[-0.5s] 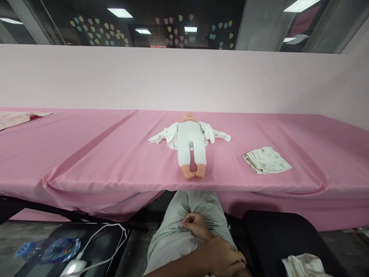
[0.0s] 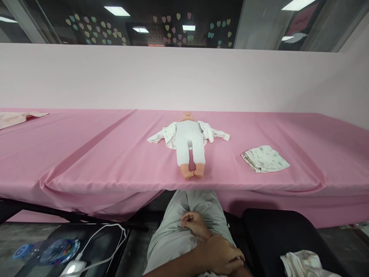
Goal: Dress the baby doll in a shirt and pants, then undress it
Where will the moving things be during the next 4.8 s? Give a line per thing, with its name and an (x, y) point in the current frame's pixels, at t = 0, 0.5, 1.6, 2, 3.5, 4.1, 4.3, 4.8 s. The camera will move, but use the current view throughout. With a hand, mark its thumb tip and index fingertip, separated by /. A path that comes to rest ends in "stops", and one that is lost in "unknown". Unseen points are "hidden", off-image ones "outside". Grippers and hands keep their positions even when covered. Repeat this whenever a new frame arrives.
white patterned baby pants: (265, 159) (265, 159) (203, 182) (194, 172) (203, 137) (192, 160) (193, 160) (194, 157)
left hand: (243, 269)/(244, 262) (241, 271)/(243, 266) (187, 191)/(188, 171) (186, 160)/(188, 151) (173, 92)/(175, 90) (178, 132)/(182, 131) (179, 132)/(182, 130) (183, 134)/(178, 136)
right hand: (180, 223)/(181, 222) (187, 208)/(190, 213) (210, 167)/(206, 160) (197, 166)/(197, 154) (218, 94)/(218, 89) (183, 130)/(181, 131) (185, 130)/(186, 131) (181, 132)/(183, 131)

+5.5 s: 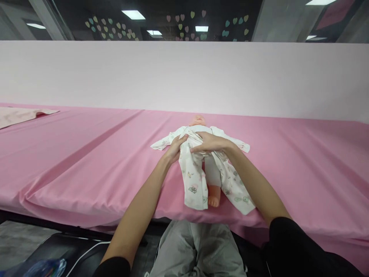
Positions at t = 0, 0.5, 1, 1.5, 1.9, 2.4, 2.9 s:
white patterned baby pants: (205, 162) (204, 161) (206, 156) (205, 153) (206, 154) (206, 156) (205, 152)
left hand: (191, 136)/(194, 137) (190, 138)/(194, 137) (193, 146)/(196, 143) (191, 139)/(194, 135) (190, 139)/(194, 137) (195, 149)/(199, 143) (188, 141)/(192, 136)
right hand: (191, 148)/(190, 142) (191, 137)/(190, 137) (195, 142)/(193, 139) (199, 141)/(191, 133) (193, 143)/(191, 139) (192, 140)/(189, 137) (196, 142)/(194, 140)

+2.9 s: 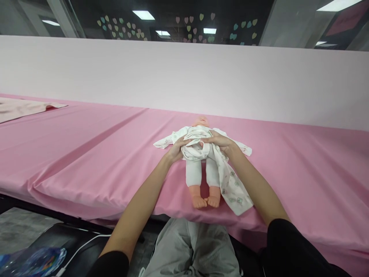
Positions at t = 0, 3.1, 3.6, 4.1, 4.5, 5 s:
white patterned baby pants: (208, 152) hidden (202, 153) (204, 160) (202, 164) (203, 160)
right hand: (199, 142)/(198, 139) (197, 134)/(206, 111) (201, 136)/(201, 123) (201, 169)/(183, 155) (197, 157)/(188, 150) (198, 149)/(196, 145)

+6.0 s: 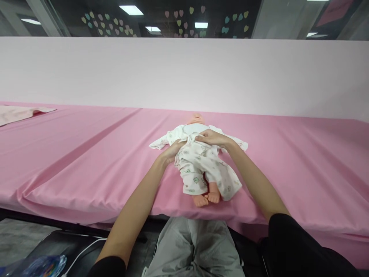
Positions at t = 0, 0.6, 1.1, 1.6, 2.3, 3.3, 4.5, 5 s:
white patterned baby pants: (201, 158) (198, 160) (196, 157) (195, 155) (191, 155) (193, 154) (194, 162) (197, 161)
left hand: (190, 143)/(193, 141) (188, 142)/(193, 140) (185, 134)/(188, 135) (193, 142)/(194, 136) (188, 138)/(190, 139) (190, 143)/(185, 125) (199, 158)/(201, 157) (199, 149)/(201, 143)
right hand: (195, 142)/(203, 143) (195, 142)/(197, 144) (196, 143)/(197, 141) (196, 135)/(195, 135) (194, 145)/(189, 136) (192, 143)/(185, 133) (207, 147)/(207, 136) (198, 160)/(199, 145)

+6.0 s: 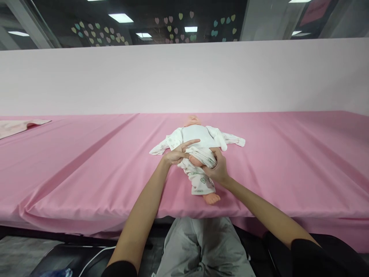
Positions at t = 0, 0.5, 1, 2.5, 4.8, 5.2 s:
white patterned baby pants: (199, 159) (206, 159) (212, 158) (204, 157) (201, 165) (201, 167)
left hand: (192, 157)/(199, 141) (207, 155)/(212, 153) (207, 148)/(210, 149) (191, 139)/(196, 145) (181, 140)/(178, 144) (181, 151)/(183, 150)
right hand: (204, 165)/(208, 156) (212, 154)/(215, 144) (218, 148)/(218, 141) (211, 132)/(212, 134) (212, 137)/(208, 142) (213, 141)/(214, 142)

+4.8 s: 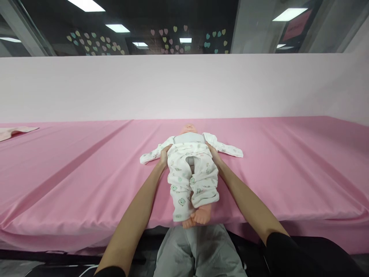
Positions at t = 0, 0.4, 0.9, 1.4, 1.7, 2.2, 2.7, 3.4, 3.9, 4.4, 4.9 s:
white long-sleeved baby shirt: (164, 145) (164, 145) (164, 145) (164, 145) (169, 146) (167, 147) (168, 137) (171, 141) (174, 145) (175, 143) (177, 142)
left hand: (174, 146)/(172, 151) (174, 158)/(176, 157) (178, 138)/(176, 140) (172, 139)/(165, 146) (166, 140)/(165, 144) (163, 145)/(161, 148) unknown
right hand: (205, 143)/(201, 148) (206, 147)/(207, 148) (205, 141)/(206, 144) (210, 134)/(212, 138) (212, 137)/(212, 140) (210, 139)/(214, 140) (216, 134)/(218, 128) (194, 141)/(199, 141) (200, 142)/(192, 134) (192, 135)/(194, 135) (198, 136)/(198, 135)

